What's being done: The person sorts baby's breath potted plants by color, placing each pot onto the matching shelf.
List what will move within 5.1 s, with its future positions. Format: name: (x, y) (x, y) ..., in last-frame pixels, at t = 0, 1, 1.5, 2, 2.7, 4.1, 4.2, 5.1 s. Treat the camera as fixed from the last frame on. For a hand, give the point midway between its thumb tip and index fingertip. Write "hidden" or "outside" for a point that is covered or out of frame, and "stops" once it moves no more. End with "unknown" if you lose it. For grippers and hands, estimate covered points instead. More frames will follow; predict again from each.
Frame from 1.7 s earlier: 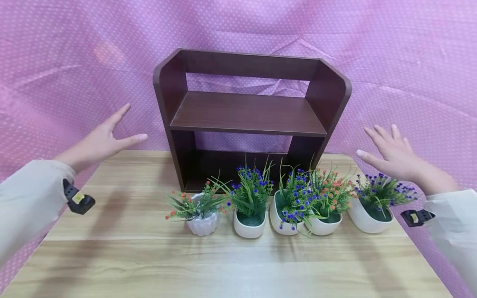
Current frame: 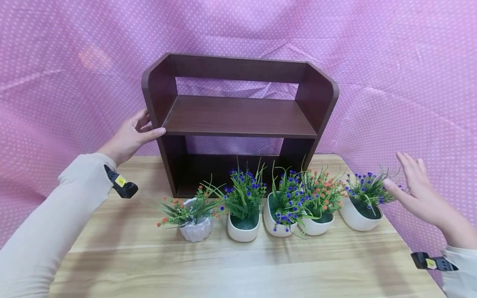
right hand: (389, 167) (404, 183) (414, 192) (401, 203) (373, 213) (359, 212) (359, 212) (363, 209)

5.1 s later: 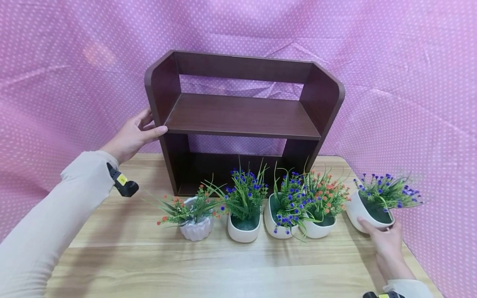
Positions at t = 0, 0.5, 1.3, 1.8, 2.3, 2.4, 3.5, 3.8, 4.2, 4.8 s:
purple baby's breath in white pot: (376, 204) (383, 199) (391, 182) (393, 172) (389, 160) (388, 159) (349, 143) (333, 135) (311, 126) hidden
right hand: (367, 213) (372, 210) (376, 195) (378, 186) (371, 177) (370, 176) (337, 163) (324, 156) (304, 148) unknown

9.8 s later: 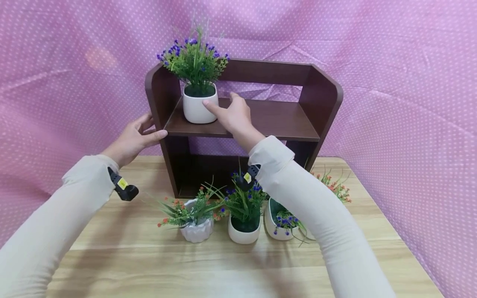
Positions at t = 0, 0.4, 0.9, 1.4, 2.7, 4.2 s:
right hand: (216, 96) (230, 95) (261, 105) (294, 124) (342, 203) (344, 224)

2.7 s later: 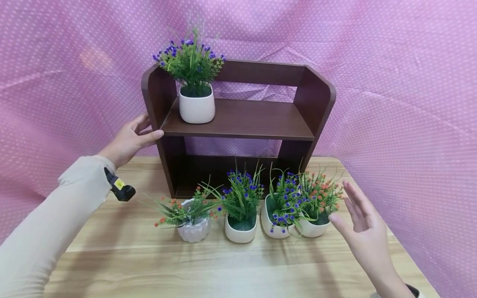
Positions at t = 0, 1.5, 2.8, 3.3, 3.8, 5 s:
right hand: (336, 200) (338, 221) (282, 224) (278, 219) (275, 217) (281, 227)

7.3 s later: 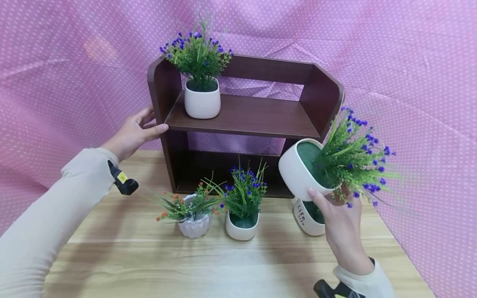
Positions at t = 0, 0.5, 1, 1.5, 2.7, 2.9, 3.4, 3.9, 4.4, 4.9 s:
purple baby's breath in white pot: (326, 164) (308, 127) (295, 97) (277, 84) (254, 82) stops
right hand: (315, 174) (300, 141) (289, 117) (271, 100) (251, 96) (254, 96) (252, 98) (251, 97) (252, 97) (256, 99)

